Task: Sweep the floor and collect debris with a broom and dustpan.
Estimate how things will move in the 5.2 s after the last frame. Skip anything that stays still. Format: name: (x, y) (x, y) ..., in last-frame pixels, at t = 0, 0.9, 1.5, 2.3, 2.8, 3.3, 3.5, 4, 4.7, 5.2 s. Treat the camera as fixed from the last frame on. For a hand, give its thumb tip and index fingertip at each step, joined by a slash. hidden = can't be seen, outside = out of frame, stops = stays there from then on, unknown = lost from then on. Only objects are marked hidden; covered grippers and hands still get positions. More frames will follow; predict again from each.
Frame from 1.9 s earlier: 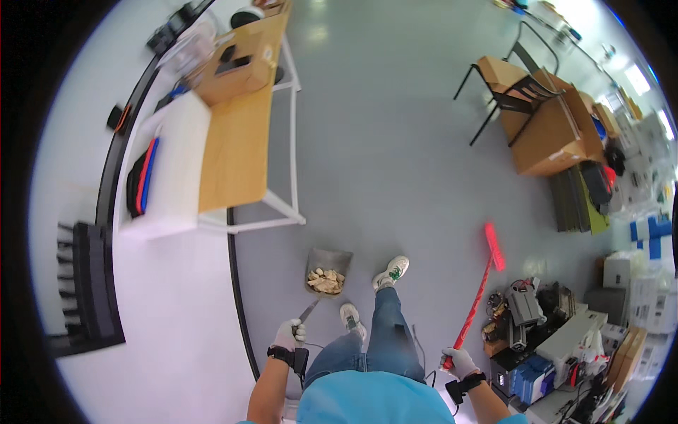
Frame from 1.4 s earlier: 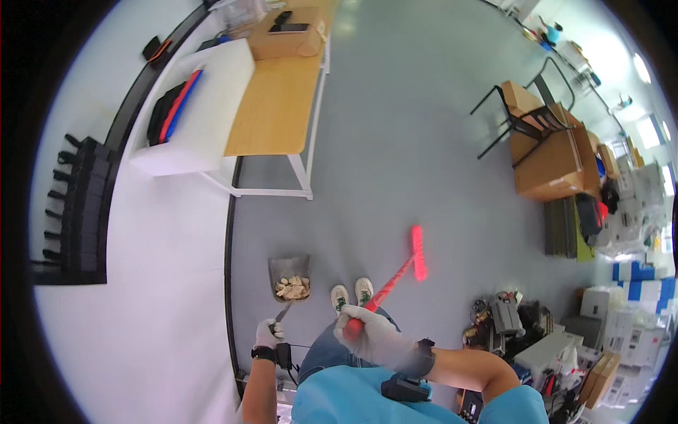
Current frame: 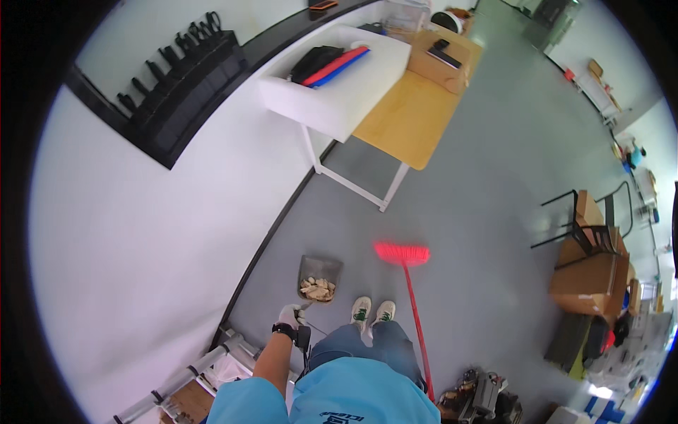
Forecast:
red broom: (410, 285) (344, 246) (404, 308) (344, 379) outside (356, 389) (445, 352) (545, 261) (516, 291) (523, 282)
gray long-handled dustpan: (319, 280) (297, 320) (313, 351) outside outside outside (366, 412) (501, 304) (484, 266) (474, 266)
left hand: (299, 306)/(299, 309) (281, 360)/(281, 364) (289, 388)/(288, 394) outside outside outside outside (486, 360)/(491, 366) (461, 297)/(460, 302) (449, 285)/(447, 288)
right hand: (439, 420)/(442, 417) (435, 324)/(443, 329) (467, 396)/(470, 398) outside outside (461, 415)/(468, 411) (541, 375)/(545, 371) (591, 309)/(591, 312) (547, 383)/(547, 386) (515, 391)/(515, 395)

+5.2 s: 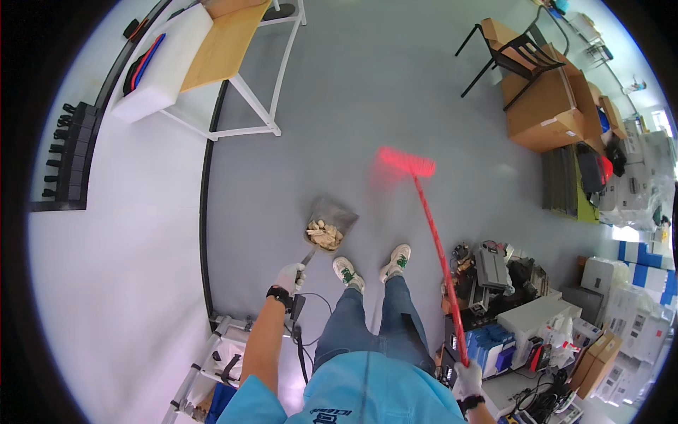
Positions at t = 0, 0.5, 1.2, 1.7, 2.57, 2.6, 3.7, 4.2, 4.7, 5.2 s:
red broom: (426, 209) (397, 235) (429, 212) outside (562, 374) (562, 370) (551, 106) (491, 2) outside outside
gray long-handled dustpan: (329, 226) (333, 225) (363, 263) (340, 414) outside outside (291, 288) (286, 152) (291, 129) (321, 103)
left hand: (302, 265)/(299, 271) (307, 257)/(304, 262) (334, 287)/(340, 290) (347, 402)/(352, 408) outside outside (243, 338)/(253, 347) (231, 261)/(230, 270) (236, 288)/(252, 283) (291, 315)/(302, 308)
right hand: (459, 364)/(463, 366) (438, 379)/(449, 356) (484, 362)/(490, 337) outside outside outside (606, 371)/(613, 331) (643, 230)/(632, 193) (621, 104)/(605, 83) (546, 12)/(526, 1)

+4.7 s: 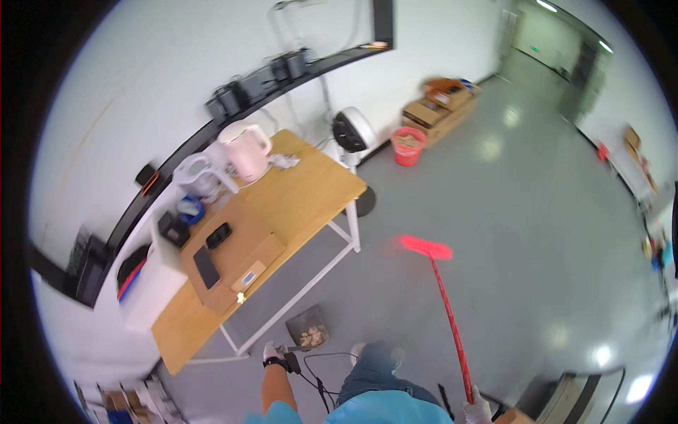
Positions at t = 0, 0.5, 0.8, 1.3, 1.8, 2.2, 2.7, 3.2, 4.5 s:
red broom: (441, 285) (431, 236) (417, 211) (410, 182) (458, 255) (446, 249) (434, 247) (444, 253) (478, 269)
gray long-handled dustpan: (308, 329) (308, 344) (308, 343) (563, 180) stops
left hand: (268, 341)/(273, 343) (276, 361)/(281, 362) (283, 355)/(287, 355) (331, 423)/(335, 422) (373, 396)/(378, 393) (382, 404)/(385, 402) outside (361, 407)/(365, 405) (342, 309)/(348, 310)
right hand: (468, 402)/(475, 386) (489, 326)/(490, 309) (478, 286)/(477, 273) (466, 222)/(461, 212) (554, 314)/(553, 311) (561, 287)/(562, 287) (532, 272)/(539, 279) (537, 306)/(542, 315) (532, 370)/(532, 376)

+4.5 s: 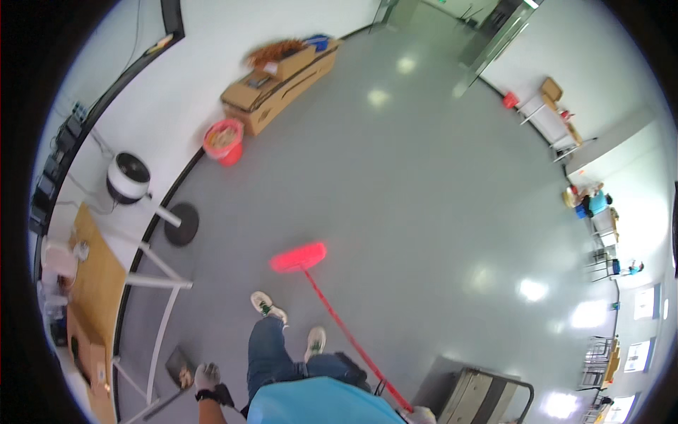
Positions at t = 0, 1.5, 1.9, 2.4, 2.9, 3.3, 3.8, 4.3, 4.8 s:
red broom: (323, 298) (387, 188) (388, 186) (392, 191) (393, 188) (389, 199) (382, 211) (336, 232) (314, 243)
left hand: (199, 363)/(205, 363) (227, 370)/(230, 368) (239, 376)/(242, 371) (247, 390)/(250, 386) (248, 398)/(252, 393) (266, 402)/(269, 396) (279, 384)/(282, 380) (328, 408)/(328, 404) (301, 391)/(301, 388)
right hand: (406, 412)/(411, 412) (412, 235)/(406, 228) (418, 206)/(410, 202) (414, 207)/(406, 203) (429, 203)/(420, 198) (412, 212)/(408, 214) (442, 191)/(433, 209) (414, 196)/(405, 217) (390, 219)/(390, 222)

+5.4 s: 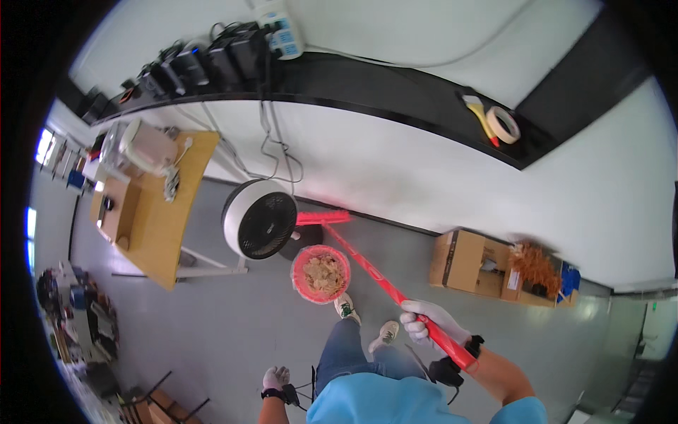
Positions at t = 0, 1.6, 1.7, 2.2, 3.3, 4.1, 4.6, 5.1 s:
red broom: (357, 257) (404, 247) (409, 247) (411, 284) (444, 305) (492, 285) (524, 270) (524, 279)
left hand: (272, 367)/(281, 368) (229, 308)/(236, 309) (228, 306)/(235, 307) (234, 272)/(240, 275) (239, 284)/(245, 288) (238, 277)/(241, 279) (212, 257)/(216, 259) (239, 224)/(242, 227)
right hand: (408, 305)/(413, 308) (404, 316)/(402, 316) (406, 311)/(402, 313) (399, 361)/(396, 359) (424, 381)/(424, 376) (550, 347)/(533, 341) (574, 302)/(567, 291) (566, 325)/(569, 313)

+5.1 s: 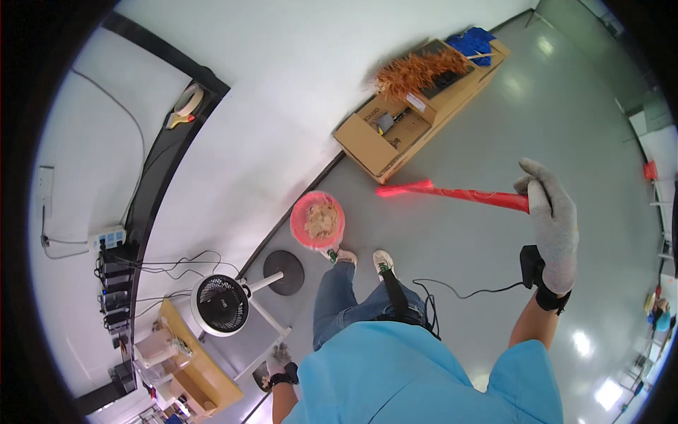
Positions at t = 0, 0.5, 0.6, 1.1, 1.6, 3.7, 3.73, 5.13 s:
red broom: (450, 193) (436, 224) (431, 231) (425, 215) (420, 214) (361, 287) (358, 289) (341, 309)
left hand: (271, 347)/(275, 345) (278, 313)/(281, 312) (292, 303)/(295, 302) (313, 300)/(317, 300) (316, 310)/(321, 309) (283, 351)/(286, 351) (282, 349)/(285, 349) (259, 323)/(252, 319)
right hand: (539, 186)/(531, 166) (511, 319)/(515, 314) (486, 327)/(489, 326) (445, 293)/(445, 297) (441, 282)/(444, 284) (385, 358)/(386, 358) (384, 361)/(385, 361) (352, 386)/(358, 383)

